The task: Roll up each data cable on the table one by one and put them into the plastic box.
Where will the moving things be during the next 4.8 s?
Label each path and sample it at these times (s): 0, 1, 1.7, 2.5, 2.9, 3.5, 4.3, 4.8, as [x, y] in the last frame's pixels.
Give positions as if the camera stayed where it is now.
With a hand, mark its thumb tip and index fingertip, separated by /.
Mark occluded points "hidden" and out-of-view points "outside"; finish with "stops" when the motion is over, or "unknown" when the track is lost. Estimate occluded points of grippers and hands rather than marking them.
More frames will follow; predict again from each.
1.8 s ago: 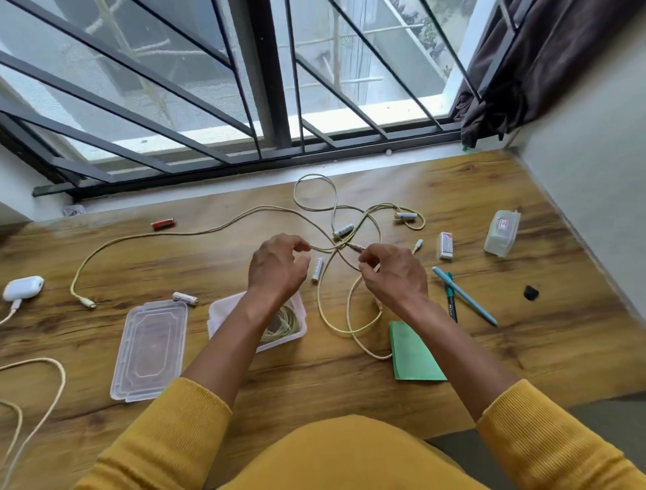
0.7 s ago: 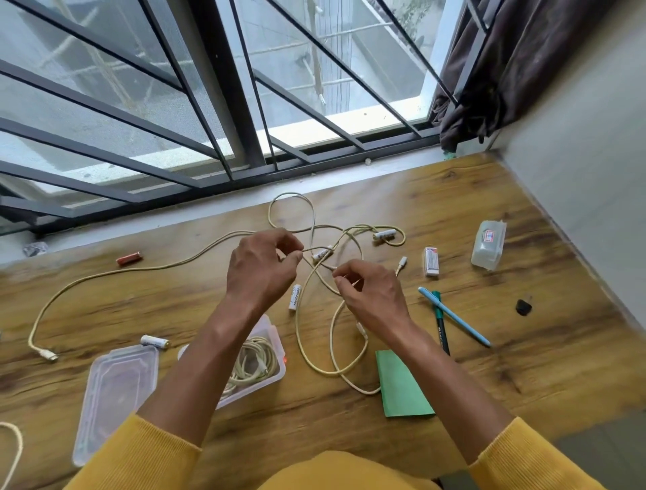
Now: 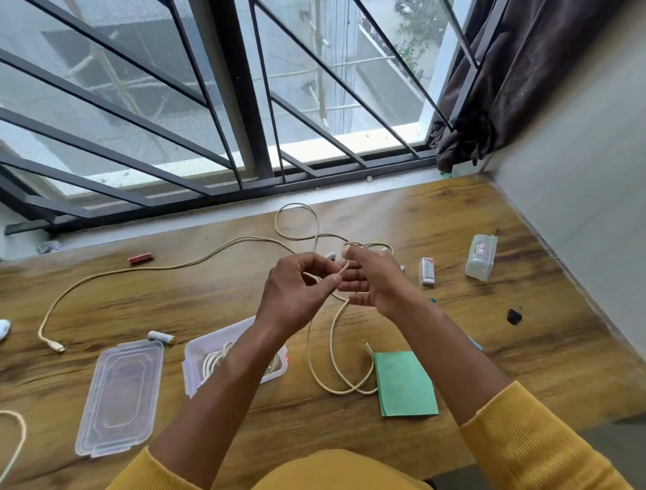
gold braided data cable: [338, 273] [300, 233] [218, 262] [177, 301] [197, 295] [230, 260] [233, 247] [259, 263]
left hand: [340, 276]/[339, 273] [298, 238]/[301, 238] [178, 284]/[190, 291] [108, 352]/[116, 347] [147, 312]/[153, 311] [215, 244]/[226, 235] [227, 250]/[246, 246] [255, 285]/[273, 280]
right hand: [344, 256]/[336, 267] [319, 242]/[305, 255] [310, 241]/[292, 246] [354, 212]/[338, 211] [292, 240]/[279, 241] [236, 249]/[215, 242] [251, 219]/[220, 189] [257, 215]/[242, 178]

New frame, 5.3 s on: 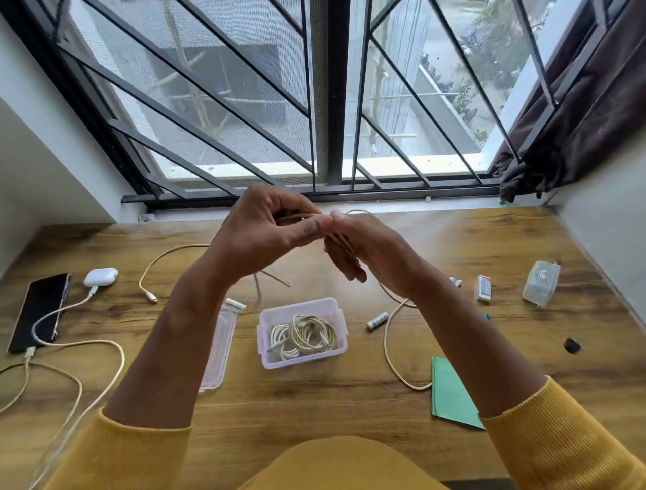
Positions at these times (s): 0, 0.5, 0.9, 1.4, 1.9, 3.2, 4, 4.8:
gold braided data cable: [328, 230] [326, 193] [353, 187] [359, 174] [316, 239] [338, 168] [293, 225] [336, 163]
left hand: [333, 219]/[328, 223] [305, 180]/[314, 201] [322, 230]/[333, 251] [329, 227]/[343, 237] [311, 223]/[302, 239] [326, 240]/[330, 252] [283, 193]/[278, 220] [315, 229]/[329, 222]
right hand: [331, 211]/[323, 261] [336, 200]/[318, 226] [379, 152]/[356, 135] [351, 180]/[341, 151] [316, 210]/[312, 262] [329, 181]/[314, 160] [299, 222]/[284, 251] [331, 157]/[315, 145]

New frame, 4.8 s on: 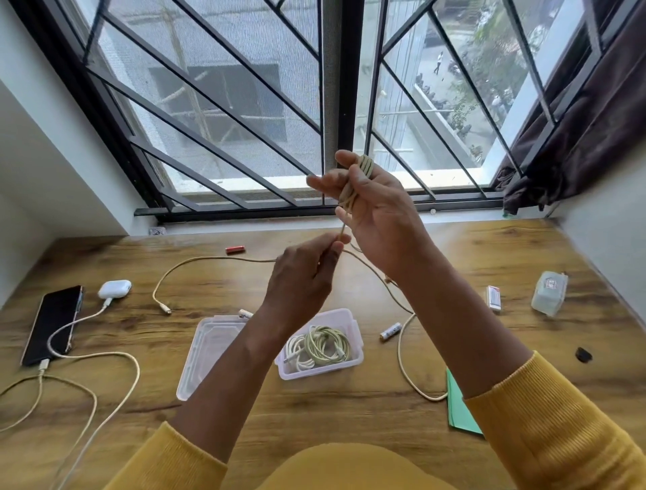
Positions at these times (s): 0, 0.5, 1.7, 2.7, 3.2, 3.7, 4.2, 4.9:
gold braided data cable: [357, 178] [340, 205] [346, 230] [336, 249] [332, 266] [299, 247] [326, 277] [308, 268]
left hand: [336, 240]/[348, 234] [330, 237]/[331, 238] [329, 249]/[336, 240] [313, 220]/[342, 219] [302, 225]/[311, 264] [269, 215]/[287, 246] [322, 237]/[307, 278] [288, 223]/[296, 266]
right hand: [354, 172]/[338, 161] [333, 224]/[319, 217] [352, 208]/[330, 204] [326, 239]/[323, 251] [321, 248]/[314, 264] [312, 245]/[319, 238] [327, 228]/[326, 227] [304, 257]/[296, 245]

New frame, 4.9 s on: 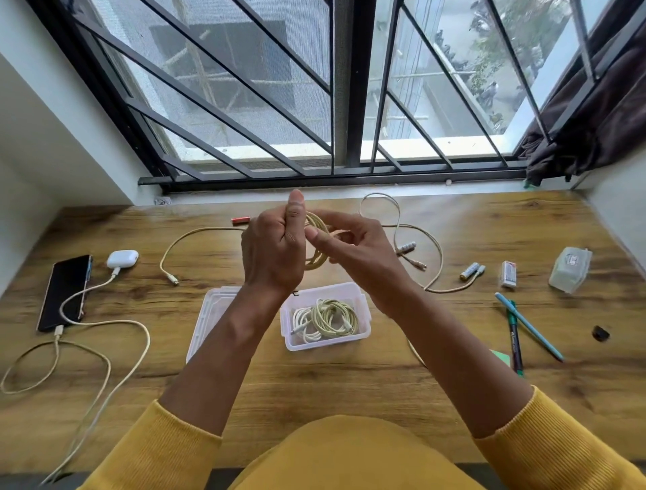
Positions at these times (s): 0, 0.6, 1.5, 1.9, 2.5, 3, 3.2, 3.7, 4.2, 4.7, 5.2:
gold braided data cable: [315, 240] [317, 243] [297, 220] [302, 221] [312, 223] [308, 221] [304, 222] [311, 217] [327, 221] [325, 227] [327, 243]
left hand: [294, 191]/[302, 238] [292, 196]/[313, 237] [261, 198]/[284, 213] [270, 203]/[290, 223] [279, 198]/[303, 213] [272, 199]/[293, 210] [271, 198]/[282, 215] [280, 206]/[298, 223] [305, 218]/[312, 224] [305, 225]/[316, 232] [304, 239]/[313, 247]
right hand: [311, 228]/[302, 215] [321, 234]/[319, 208] [298, 261]/[314, 249] [323, 234]/[320, 224] [318, 238]/[319, 231] [323, 242]/[333, 216] [322, 242]/[327, 215] [321, 222]/[328, 200] [348, 219]/[350, 208] [340, 223]/[347, 219] [347, 234]/[351, 228]

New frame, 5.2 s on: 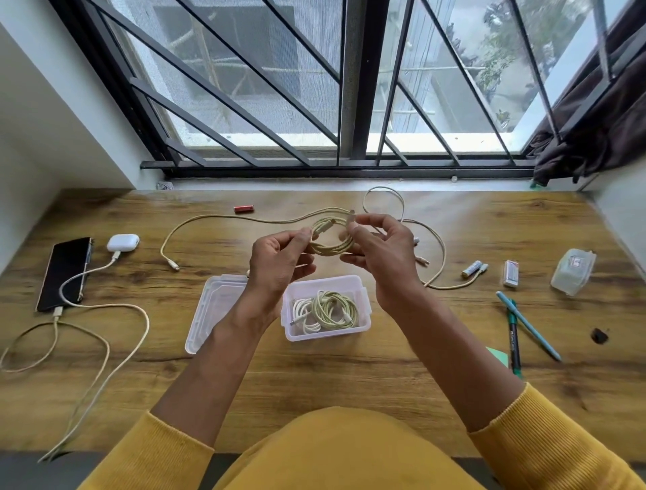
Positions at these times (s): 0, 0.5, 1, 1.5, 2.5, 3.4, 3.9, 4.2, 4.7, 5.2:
gold braided data cable: [331, 234] [323, 266] [329, 298] [312, 306] stops
long cream data cable: [308, 215] [308, 215] [308, 215] [308, 215] [308, 215] [308, 215] [295, 220] [295, 220] [299, 215] [316, 205]
left hand: [308, 230]/[317, 238] [306, 267]/[307, 269] [316, 294]/[310, 296] [302, 298]/[294, 295] [294, 284]/[294, 281] [190, 262]/[188, 253] [175, 268]/[177, 260] [180, 271]/[182, 260] [187, 230]/[191, 224] [280, 245]/[285, 234]
right hand: [352, 226]/[356, 221] [338, 267]/[344, 255] [340, 285]/[342, 282] [327, 295]/[326, 293] [336, 283]/[334, 284] [267, 257]/[260, 246] [257, 258]/[253, 258] [257, 256]/[251, 254] [259, 257]/[253, 257] [267, 217]/[255, 235]

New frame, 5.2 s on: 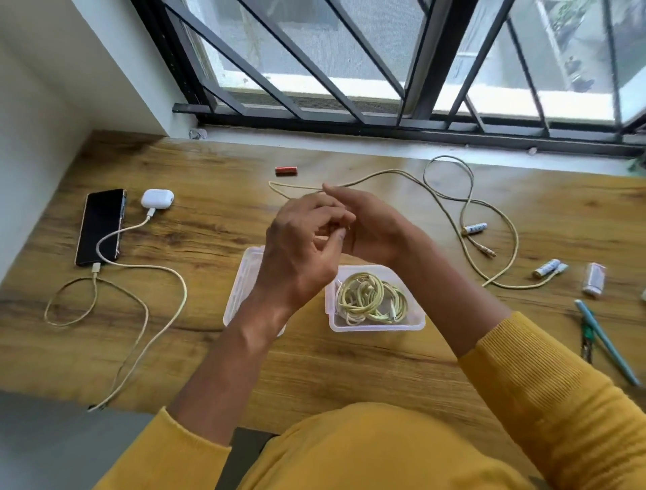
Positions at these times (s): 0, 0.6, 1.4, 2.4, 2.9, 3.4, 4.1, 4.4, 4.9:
long cream data cable: [373, 176] [391, 193] [423, 173] [374, 203] [408, 151] [451, 166] [427, 157] [408, 177] [420, 158]
left hand: [339, 230]/[347, 218] [369, 222]/[372, 192] [424, 204]/[439, 218] [392, 211]/[407, 204] [398, 188]/[424, 202] [457, 240]/[469, 210] [440, 180]/[453, 153] [434, 193]/[459, 165] [419, 147]/[415, 161]
right hand: [323, 191]/[308, 213] [380, 239]/[367, 238] [487, 171]/[483, 114] [402, 235]/[380, 248] [482, 165]/[448, 181] [506, 138]/[496, 135] [457, 166]/[449, 190] [448, 172]/[438, 224] [487, 163]/[482, 187]

